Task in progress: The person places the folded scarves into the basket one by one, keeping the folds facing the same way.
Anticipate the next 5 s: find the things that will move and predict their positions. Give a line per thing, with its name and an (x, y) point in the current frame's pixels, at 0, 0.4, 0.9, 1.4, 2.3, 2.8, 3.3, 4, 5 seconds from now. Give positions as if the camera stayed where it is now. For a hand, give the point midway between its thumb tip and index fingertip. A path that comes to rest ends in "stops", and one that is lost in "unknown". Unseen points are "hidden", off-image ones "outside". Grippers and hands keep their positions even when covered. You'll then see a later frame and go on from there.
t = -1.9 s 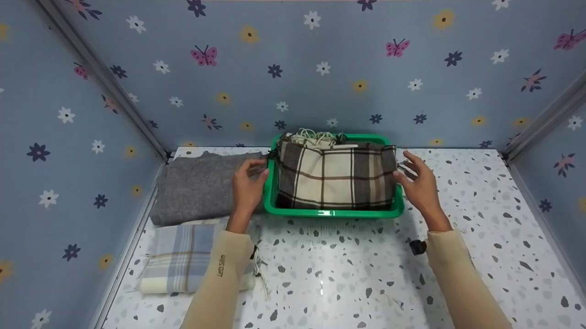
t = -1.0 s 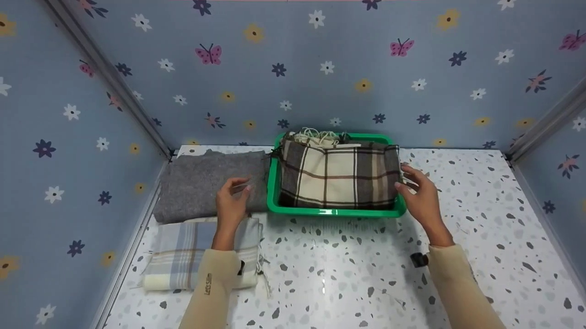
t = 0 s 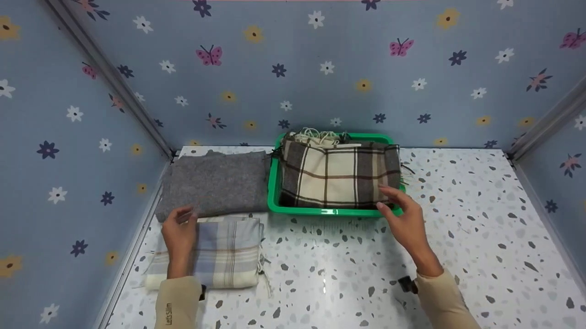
light blue and cream plaid scarf: (207, 253) (207, 253) (207, 253) (207, 253) (209, 254) (209, 254) (211, 256) (217, 259) (230, 265)
left hand: (187, 206) (163, 219) (156, 231) (162, 233) (162, 234) (162, 234) (164, 235) (172, 237) (183, 239)
right hand: (372, 192) (361, 200) (348, 211) (332, 224) (312, 242) (309, 243) (308, 244) (307, 246) (301, 244)

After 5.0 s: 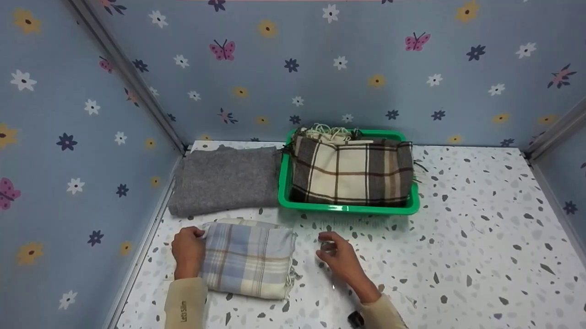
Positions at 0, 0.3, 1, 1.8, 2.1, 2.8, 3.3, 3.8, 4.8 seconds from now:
light blue and cream plaid scarf: (241, 259) (243, 260) (252, 262) (268, 263) (272, 264) (280, 265) (286, 266) (293, 265) (306, 265)
left hand: (195, 231) (198, 232) (207, 234) (220, 235) (225, 236) (233, 237) (239, 237) (247, 232) (262, 230)
right hand: (311, 240) (307, 239) (300, 238) (311, 235) (315, 237) (322, 238) (328, 237) (334, 238) (349, 236)

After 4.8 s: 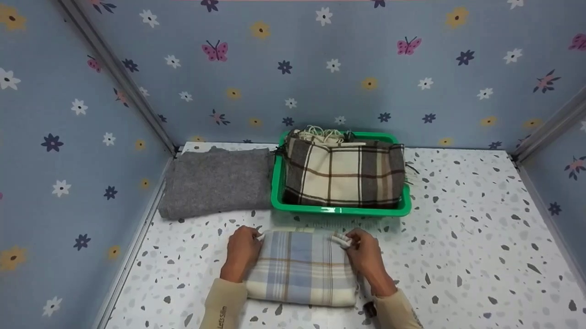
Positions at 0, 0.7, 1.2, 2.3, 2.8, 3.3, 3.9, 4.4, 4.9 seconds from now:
light blue and cream plaid scarf: (299, 268) (309, 268) (317, 267) (329, 267) (332, 266) (335, 266) stops
left hand: (254, 232) (263, 236) (269, 235) (280, 233) (284, 232) (286, 232) stops
right hand: (342, 238) (351, 237) (358, 239) (368, 239) (374, 239) (377, 239) stops

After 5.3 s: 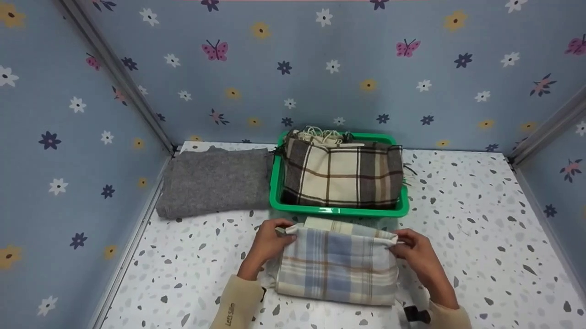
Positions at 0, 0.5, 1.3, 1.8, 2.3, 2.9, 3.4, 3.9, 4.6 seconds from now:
light blue and cream plaid scarf: (338, 262) (345, 244) (347, 201) (347, 177) (344, 174) (342, 173) (340, 167) stops
left hand: (289, 227) (290, 212) (289, 175) (289, 153) (289, 151) (287, 152) (308, 176) (310, 178) (247, 178)
right hand: (383, 236) (394, 221) (399, 179) (400, 155) (394, 152) (392, 149) (360, 175) (359, 178) (372, 194)

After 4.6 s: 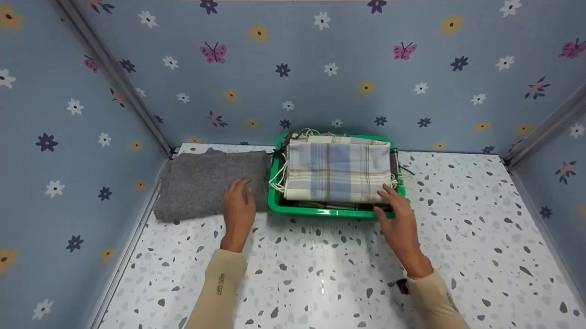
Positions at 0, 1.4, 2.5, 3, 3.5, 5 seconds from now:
left hand: (245, 180) (174, 204) (170, 206) (169, 208) (169, 215) (165, 223)
right hand: (370, 195) (350, 233) (324, 245) (323, 249) (314, 248) (283, 228)

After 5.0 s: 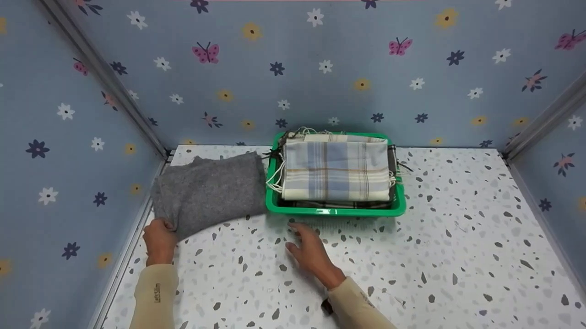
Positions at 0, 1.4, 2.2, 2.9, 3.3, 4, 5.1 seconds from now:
folded gray scarf: (211, 193) (210, 198) (211, 200) (215, 208) (215, 212) (217, 218) (216, 220)
left hand: (162, 227) (157, 232) (156, 233) (155, 233) (156, 237) (159, 243) (159, 246)
right hand: (282, 229) (255, 215) (249, 214) (254, 228) (257, 232) (260, 240) (259, 226)

